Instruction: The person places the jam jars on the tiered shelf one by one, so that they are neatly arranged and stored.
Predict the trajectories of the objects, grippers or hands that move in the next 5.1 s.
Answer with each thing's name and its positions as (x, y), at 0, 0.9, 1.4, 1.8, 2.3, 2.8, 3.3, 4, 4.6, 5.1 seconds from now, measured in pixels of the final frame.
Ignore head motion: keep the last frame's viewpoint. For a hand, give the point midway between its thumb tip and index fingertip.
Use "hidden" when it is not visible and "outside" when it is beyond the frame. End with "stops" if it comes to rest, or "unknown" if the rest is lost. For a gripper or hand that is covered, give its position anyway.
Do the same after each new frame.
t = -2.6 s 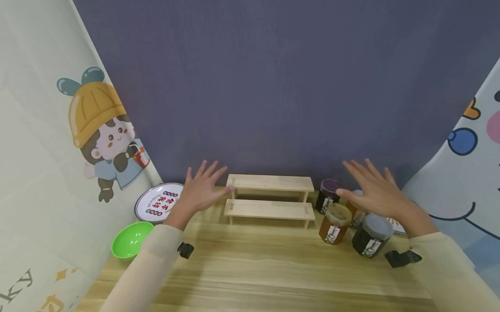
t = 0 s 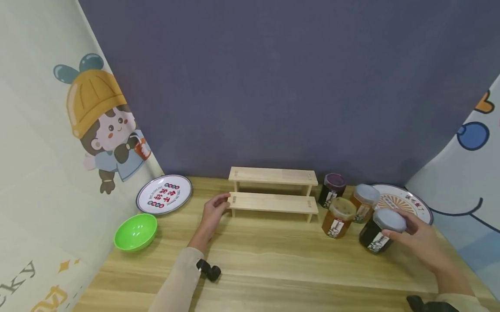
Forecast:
dark jam jar with pale lid: (381, 231) (389, 199) (369, 185) (345, 174) (319, 165) (294, 162) (276, 161) (261, 163) stops
right hand: (392, 221) (399, 187) (379, 175) (354, 163) (324, 153) (297, 151) (276, 151) (261, 153) stops

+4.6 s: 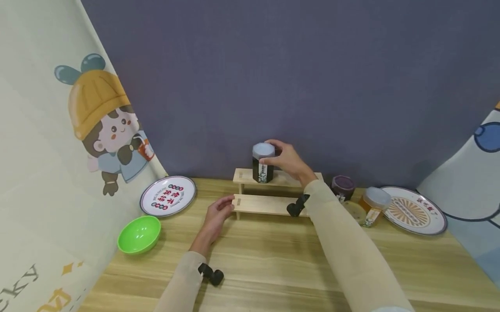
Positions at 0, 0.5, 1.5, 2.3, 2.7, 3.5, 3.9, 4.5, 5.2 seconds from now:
right hand: (264, 152) (264, 153) (289, 156) (334, 171) (354, 186) (360, 209) (357, 213) stops

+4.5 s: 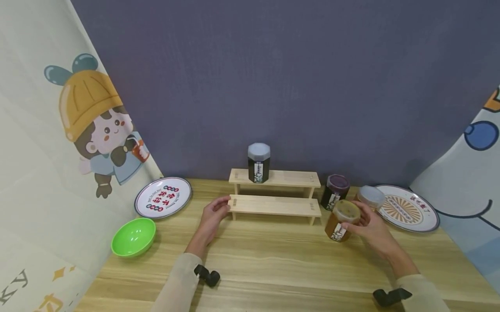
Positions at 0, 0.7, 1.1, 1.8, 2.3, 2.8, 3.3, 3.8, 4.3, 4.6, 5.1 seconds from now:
amber jam jar with gold lid: (342, 221) (343, 221) (342, 220) (347, 211) (344, 198) (335, 188) (324, 172) (312, 166) (302, 164) (299, 164) (296, 165)
right hand: (351, 214) (351, 213) (353, 210) (357, 201) (354, 189) (344, 175) (332, 161) (318, 153) (307, 152) (303, 153) (300, 153)

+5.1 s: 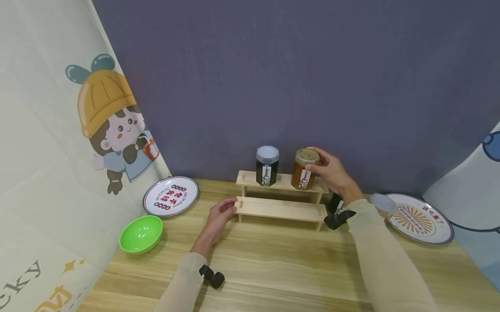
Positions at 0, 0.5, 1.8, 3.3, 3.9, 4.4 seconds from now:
right hand: (309, 157) (306, 157) (316, 157) (394, 190) (389, 202) (385, 204)

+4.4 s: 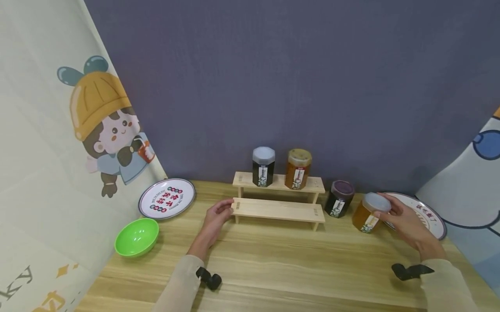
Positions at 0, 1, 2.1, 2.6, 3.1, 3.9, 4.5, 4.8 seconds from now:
orange jam jar with pale lid: (371, 213) (372, 213) (361, 205) (338, 204) (309, 204) (280, 200) (271, 198) (270, 198)
right hand: (380, 204) (382, 202) (370, 196) (346, 194) (315, 194) (283, 188) (274, 187) (273, 187)

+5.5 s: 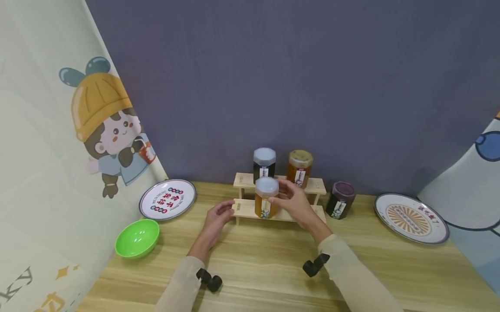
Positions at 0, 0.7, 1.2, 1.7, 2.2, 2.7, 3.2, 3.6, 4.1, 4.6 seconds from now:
right hand: (274, 190) (270, 189) (274, 191) (309, 188) (345, 179) (358, 179) (353, 187) (350, 190) stops

